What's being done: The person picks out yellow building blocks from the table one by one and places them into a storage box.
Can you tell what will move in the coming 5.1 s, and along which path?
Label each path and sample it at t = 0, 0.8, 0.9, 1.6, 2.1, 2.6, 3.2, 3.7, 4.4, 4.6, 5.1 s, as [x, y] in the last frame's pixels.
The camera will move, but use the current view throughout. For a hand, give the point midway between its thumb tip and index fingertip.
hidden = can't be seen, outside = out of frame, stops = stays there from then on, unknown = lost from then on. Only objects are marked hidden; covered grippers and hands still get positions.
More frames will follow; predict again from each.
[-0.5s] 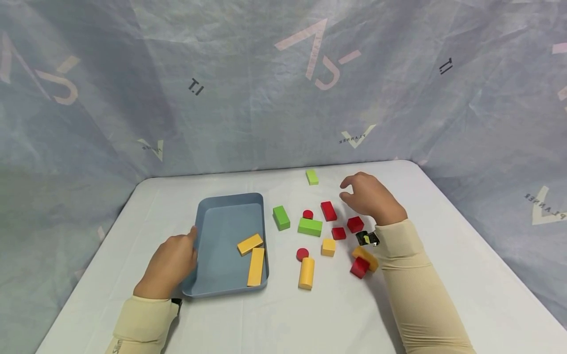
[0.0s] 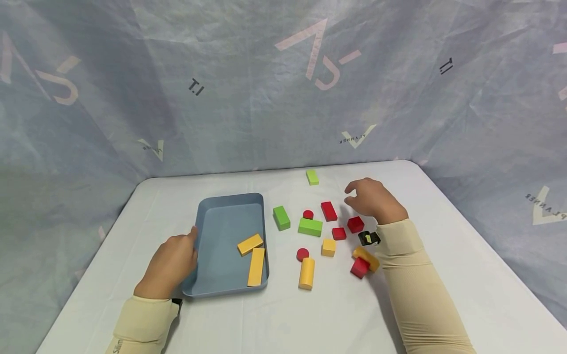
right hand: [347, 198] [350, 198] [351, 198] [353, 201] [355, 204] [354, 206] [354, 207] [353, 207] [354, 209] [354, 208] [360, 193]

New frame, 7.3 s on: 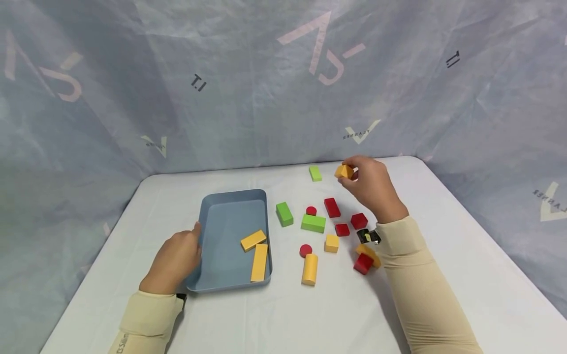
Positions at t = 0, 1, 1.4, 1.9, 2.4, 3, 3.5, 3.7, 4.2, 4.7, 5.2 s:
small yellow cube: [345, 172] [325, 186] [315, 191] [306, 197] [297, 204] [288, 211] [284, 216] [282, 218] [276, 226] [271, 233] [267, 240]
right hand: [342, 174] [322, 191] [313, 196] [303, 201] [295, 210] [287, 217] [283, 223] [281, 225] [275, 232] [272, 238] [266, 244]

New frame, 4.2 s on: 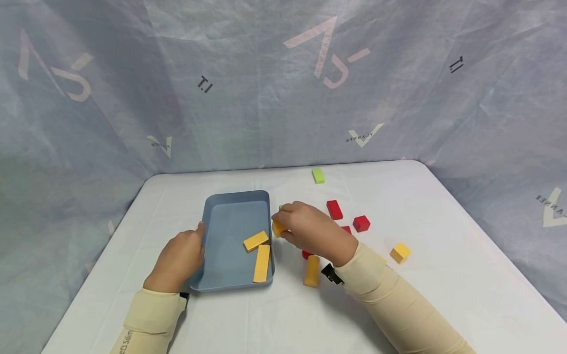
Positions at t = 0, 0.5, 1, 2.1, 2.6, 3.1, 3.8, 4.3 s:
small yellow cube: [279, 227] [275, 233] [270, 240] [264, 245] [261, 248] [258, 250] [237, 253] [237, 253]
right hand: [279, 233] [276, 239] [270, 245] [266, 249] [269, 255] [264, 258] [261, 254] [262, 253]

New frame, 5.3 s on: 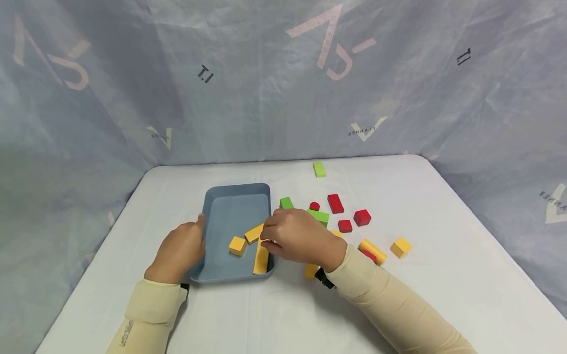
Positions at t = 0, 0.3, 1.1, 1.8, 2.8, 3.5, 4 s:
right hand: [264, 245] [268, 241] [281, 242] [291, 261] [307, 267] [311, 270] [313, 269]

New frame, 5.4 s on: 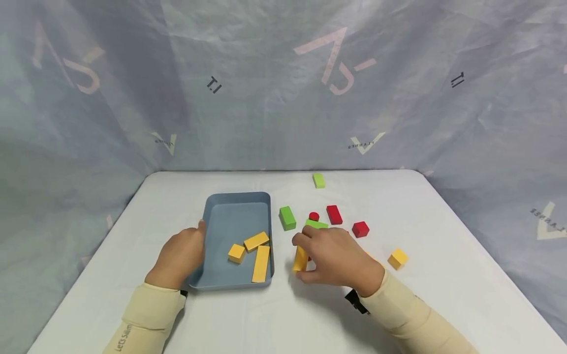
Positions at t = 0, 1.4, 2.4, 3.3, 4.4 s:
yellow cylinder block: [300, 259] [283, 250] [274, 253] [265, 259] [258, 262]
right hand: [298, 261] [281, 253] [272, 256] [264, 259] [264, 271]

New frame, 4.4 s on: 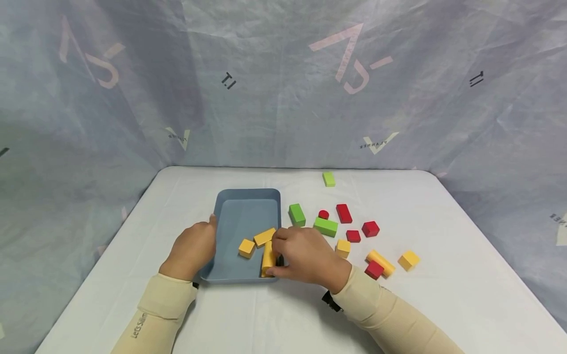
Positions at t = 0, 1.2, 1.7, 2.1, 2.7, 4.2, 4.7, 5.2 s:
yellow cylinder block: [268, 258] [266, 259] [264, 260] [248, 263] stops
right hand: [274, 267] [272, 272] [270, 271] [268, 269] [272, 267] [287, 256] [305, 260] [315, 259]

